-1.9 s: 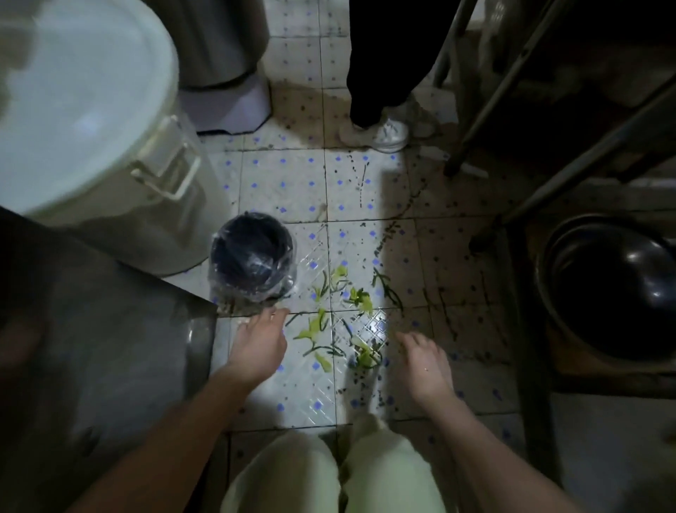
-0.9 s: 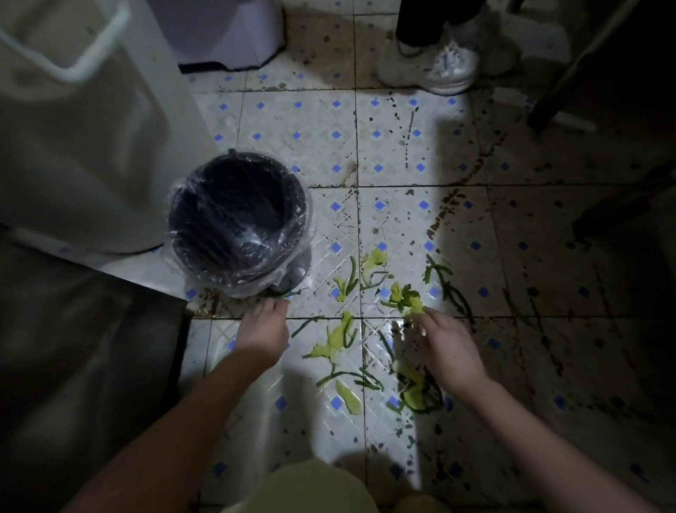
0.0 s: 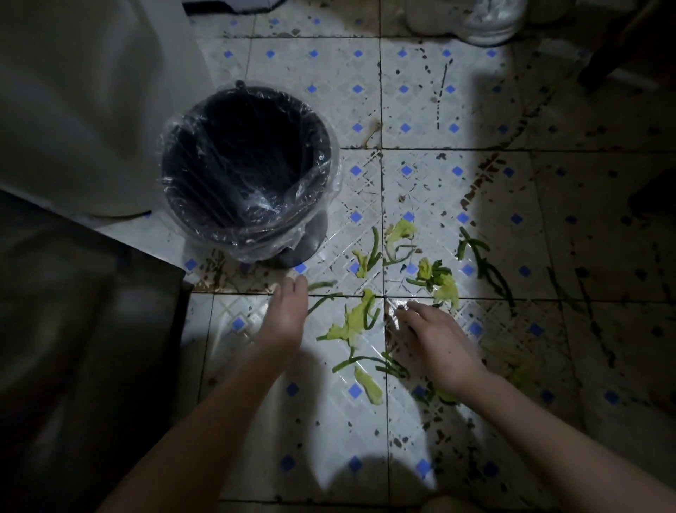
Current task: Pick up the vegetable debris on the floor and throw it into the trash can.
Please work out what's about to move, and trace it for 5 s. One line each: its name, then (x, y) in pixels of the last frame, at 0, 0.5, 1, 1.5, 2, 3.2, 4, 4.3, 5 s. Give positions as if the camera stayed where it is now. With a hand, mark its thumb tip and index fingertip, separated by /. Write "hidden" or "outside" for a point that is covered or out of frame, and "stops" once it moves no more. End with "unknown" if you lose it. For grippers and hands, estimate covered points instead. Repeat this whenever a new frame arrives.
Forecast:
lettuce leaf with green strips: (355, 319) (355, 319) (355, 319) (366, 306) (348, 305) (300, 324) (301, 323) (305, 323) (314, 307)
bunch of green strips with a narrow leaf: (367, 371) (367, 371) (367, 371) (367, 371) (367, 371) (339, 355) (345, 372) (343, 373) (376, 343)
left hand: (290, 311)/(301, 282) (328, 307)/(320, 292) (321, 307)/(323, 293) (365, 316)/(355, 297) (332, 321)/(334, 299) (279, 352)/(283, 328) (280, 342)/(283, 327) (286, 343)/(288, 327) (279, 336)/(295, 308)
right hand: (408, 335)/(396, 308) (411, 338)/(401, 311) (416, 339)/(404, 319) (421, 340)/(408, 320) (397, 344)/(380, 322) (349, 371)/(331, 341) (347, 394)/(344, 360) (369, 391)/(348, 370) (409, 364)/(376, 339)

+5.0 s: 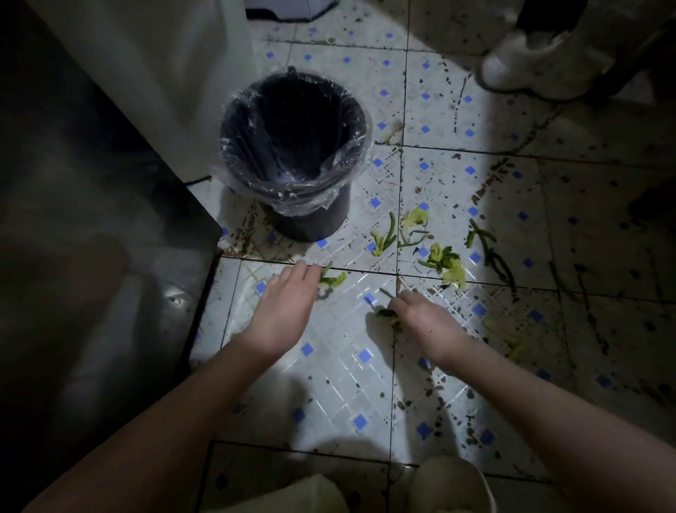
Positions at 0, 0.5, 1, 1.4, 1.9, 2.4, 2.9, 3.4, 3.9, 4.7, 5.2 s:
lettuce leaf with green strips: (332, 279) (354, 202) (312, 116) (296, 182) stops
bunch of green strips with a narrow leaf: (389, 310) (421, 202) (367, 88) (315, 95) hidden hidden hidden hidden hidden hidden hidden
small yellow leaf with green bean: (382, 238) (382, 238) (382, 238) (382, 238) (382, 238) (382, 238) (382, 238) (382, 238) (389, 228) (378, 216) (378, 215)
pale leaf with curved stem: (414, 222) (414, 222) (414, 222) (414, 222) (414, 222) (414, 222) (414, 222) (414, 222) (414, 222) (406, 214) (405, 244)
left hand: (304, 290)/(320, 267) (324, 206)/(336, 182) (261, 110)/(283, 69) (250, 142)/(252, 76) (279, 141)/(274, 95) (376, 173)/(392, 132) (380, 226)/(390, 205) (397, 249)/(392, 213) (387, 236)/(392, 228) (367, 230)/(382, 210) (363, 230)/(381, 212)
right hand: (418, 329)/(389, 305) (444, 212)/(422, 199) (395, 109)/(369, 94) (341, 112)/(318, 90) (379, 145)/(361, 132) (477, 187)/(460, 167) (480, 229)/(460, 214) (462, 242)/(445, 233) (466, 242)/(450, 233) (428, 241)/(399, 208) (423, 241)/(408, 231)

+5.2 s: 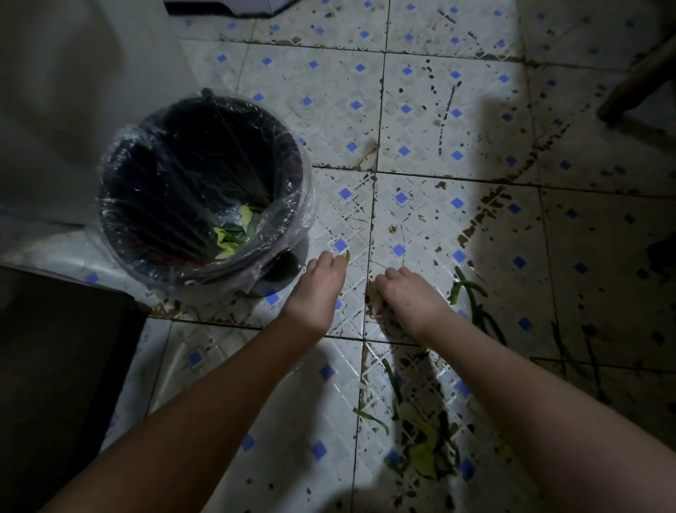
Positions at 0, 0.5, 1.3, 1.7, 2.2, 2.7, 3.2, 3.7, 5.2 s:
small yellow leaf with green bean: (346, 257) (354, 256) (338, 179) hidden hidden hidden hidden hidden hidden
pale leaf with curved stem: (376, 296) (379, 294) (417, 250) (318, 213) (229, 208) hidden hidden hidden hidden
left hand: (320, 287)/(343, 264) (314, 297)/(350, 265) (268, 245)/(313, 204) (152, 256)/(196, 208) (113, 267)/(112, 236) (143, 261)/(143, 226) (336, 262)/(348, 231) (385, 306)/(396, 284) (409, 328)/(432, 329)
right hand: (396, 297)/(379, 283) (404, 292)/(389, 280) (438, 257)/(432, 253) (334, 217)/(333, 212) (232, 204)/(234, 195) (290, 216)/(276, 192) (484, 270)/(466, 238) (534, 325)/(513, 293) (506, 342)/(492, 329)

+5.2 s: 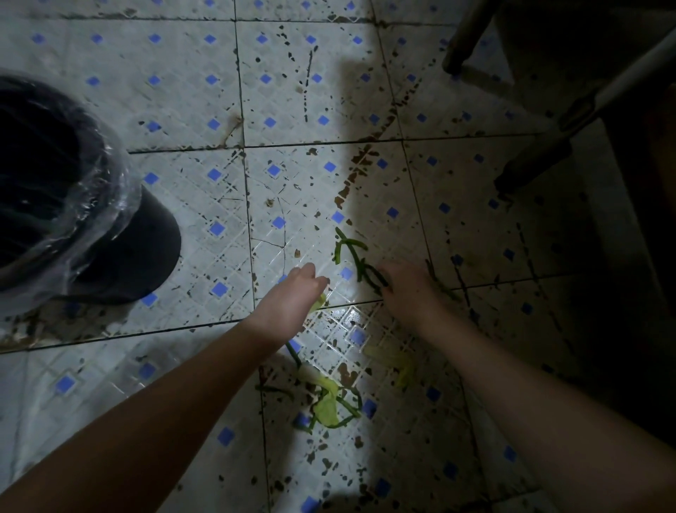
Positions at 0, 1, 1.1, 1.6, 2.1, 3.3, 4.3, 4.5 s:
clump of lettuce and green bits: (318, 300) (298, 279) (296, 279) (270, 286) (254, 270) (13, 233) (33, 242) (33, 242)
bunch of dark green strips: (358, 260) (347, 251) (341, 247) (334, 264) (307, 249) outside hidden hidden
left hand: (295, 295)/(319, 291) (277, 280)/(296, 275) (279, 280)/(294, 274) (254, 288)/(267, 280) (226, 291)/(244, 270) outside (82, 214)/(118, 165) (156, 228)/(198, 192)
right hand: (385, 286)/(373, 278) (356, 251)/(355, 254) (350, 255)/(347, 257) (350, 263)/(341, 263) (338, 251)/(322, 245) (27, 164)/outside (253, 215)/(223, 188) (309, 245)/(287, 222)

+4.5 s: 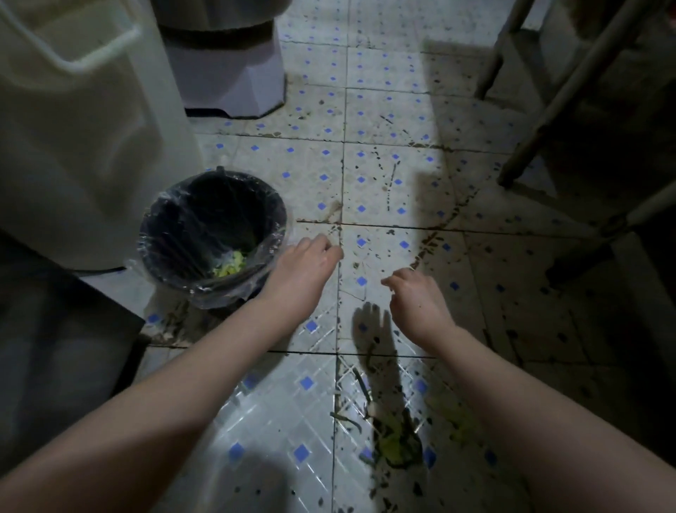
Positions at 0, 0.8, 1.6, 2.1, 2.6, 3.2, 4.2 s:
pair of thin green strips: (362, 385) (362, 385) (362, 385) (362, 385) (362, 385) (367, 393) (391, 374)
left hand: (309, 267)/(337, 248) (362, 301)/(376, 296) (350, 317)/(367, 317) (373, 339)/(386, 326) (360, 356)/(371, 357) (378, 372)/(385, 371) (373, 362)/(385, 368)
right hand: (398, 296)/(382, 278) (428, 328)/(417, 314) (431, 324)/(434, 338) (431, 326)/(436, 342) (462, 355)/(452, 346) (482, 364)/(475, 347) (497, 371)/(491, 349)

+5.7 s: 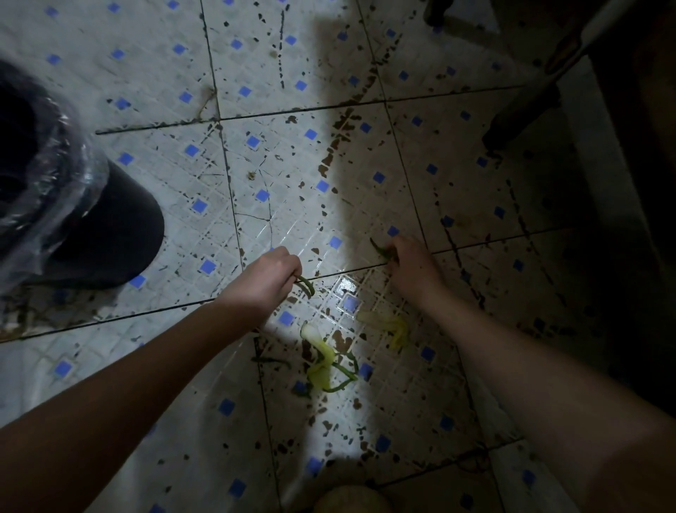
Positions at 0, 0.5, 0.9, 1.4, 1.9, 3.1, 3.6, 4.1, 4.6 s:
pair of thin green strips: (305, 286) (291, 298) (284, 315) (261, 332) (220, 305) hidden hidden hidden hidden
dark green bean strip: (381, 250) (379, 272) (372, 326) (365, 342) (329, 301) outside hidden hidden hidden
yellowish leaf with white stalk: (392, 327) (392, 327) (378, 315) (361, 299) (342, 282) outside outside hidden hidden
left hand: (295, 268)/(296, 275) (279, 286)/(281, 292) (271, 302)/(274, 308) (250, 317)/(255, 321) (197, 303)/(205, 298) outside outside outside outside
right hand: (395, 260)/(384, 250) (388, 280)/(378, 272) (390, 327)/(373, 321) (383, 330)/(371, 323) (364, 294)/(344, 290) outside outside (155, 187)/(138, 179) (248, 233)/(232, 221)

